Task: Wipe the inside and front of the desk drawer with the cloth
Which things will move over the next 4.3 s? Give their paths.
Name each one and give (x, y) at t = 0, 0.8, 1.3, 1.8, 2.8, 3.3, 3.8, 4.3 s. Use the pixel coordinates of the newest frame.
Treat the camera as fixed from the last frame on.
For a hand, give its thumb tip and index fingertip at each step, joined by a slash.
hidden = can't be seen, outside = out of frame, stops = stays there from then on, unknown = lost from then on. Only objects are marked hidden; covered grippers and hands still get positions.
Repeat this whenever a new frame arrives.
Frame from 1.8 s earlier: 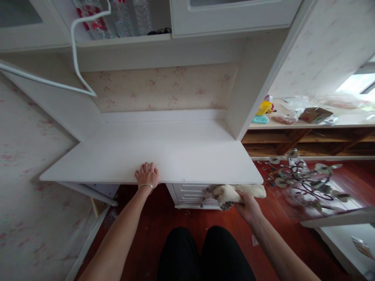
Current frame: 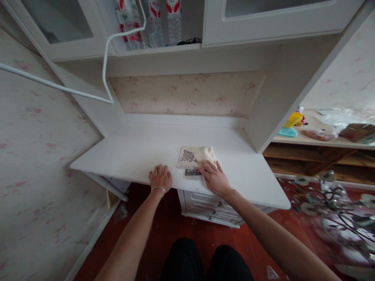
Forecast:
left hand: (169, 173)/(167, 167) (170, 172)/(169, 169) (172, 175)/(168, 178) stops

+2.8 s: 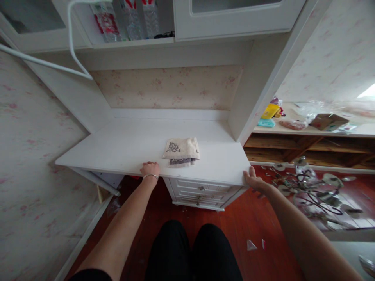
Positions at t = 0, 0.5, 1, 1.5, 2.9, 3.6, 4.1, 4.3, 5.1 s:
cream patterned cloth: (182, 151) (182, 151) (182, 151) (182, 151) (182, 151) (182, 151) (182, 149) (181, 152) (181, 171)
white-fronted wooden desk drawer: (202, 187) (202, 187) (202, 187) (202, 187) (202, 187) (202, 186) (201, 187) (202, 188) (205, 221)
left hand: (159, 165)/(154, 167) (157, 165)/(153, 167) (157, 165)/(153, 167) (158, 165)/(152, 166) (159, 166)/(154, 166) (167, 168)/(165, 164) (189, 160)/(186, 150) (185, 164)/(186, 158) (184, 187)/(189, 169)
right hand: (244, 170)/(253, 168) (244, 169)/(253, 168) (243, 170)/(252, 168) (242, 170)/(251, 170) (248, 176)/(252, 171) (201, 192)/(198, 185) (203, 198)/(199, 188) (204, 194)/(200, 188) (209, 271)/(201, 266)

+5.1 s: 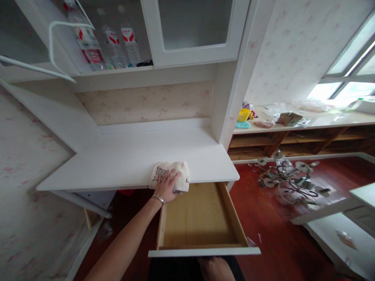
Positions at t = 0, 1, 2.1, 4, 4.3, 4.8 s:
cream patterned cloth: (171, 176) (183, 198) (210, 204) hidden (187, 198) (187, 197)
white-fronted wooden desk drawer: (199, 222) (202, 231) (198, 234) (204, 231) stops
left hand: (176, 191)/(178, 173) (186, 203)/(195, 197) (222, 218)/(223, 207) unknown
right hand: (206, 267)/(199, 266) outside/(200, 280) outside/(196, 278) outside/(196, 277) outside/(197, 280) outside

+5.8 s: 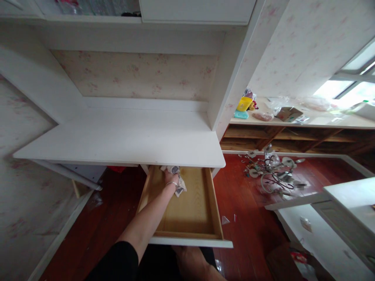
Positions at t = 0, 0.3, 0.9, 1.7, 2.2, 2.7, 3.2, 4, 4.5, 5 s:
cream patterned cloth: (175, 178) (181, 187) (200, 211) (152, 210) (154, 179) (153, 203) (185, 228) (217, 213) (210, 179) (206, 178)

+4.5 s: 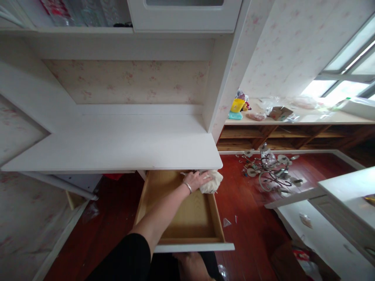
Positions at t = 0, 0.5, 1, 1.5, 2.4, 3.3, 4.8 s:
cream patterned cloth: (209, 181) (204, 181) (159, 154) (125, 193) (146, 216) (157, 179) (160, 184)
white-fronted wooden desk drawer: (180, 212) (180, 213) (180, 214) (178, 202) (177, 178) (177, 174) (177, 174)
left hand: (203, 180)/(213, 179) (194, 180)/(202, 173) (145, 162)/(154, 150) (112, 199)/(109, 184) (141, 209)/(143, 206) (153, 172)/(155, 171) (161, 179)/(159, 178)
right hand: (184, 264)/(170, 255) (179, 262)/(172, 258) (179, 258)/(172, 257) (177, 231)/(173, 230) (180, 184)/(174, 177) (208, 153)/(213, 152) (208, 151)/(214, 149)

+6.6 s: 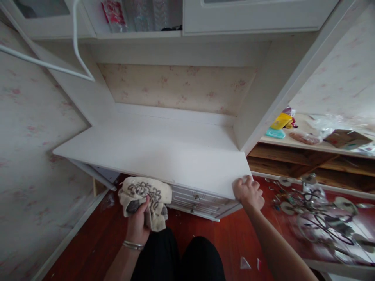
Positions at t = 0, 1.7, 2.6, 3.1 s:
cream patterned cloth: (145, 199) (166, 155) stops
right hand: (242, 178)/(248, 177) (241, 196)/(239, 189) (244, 202)/(243, 193) (240, 209)/(246, 191)

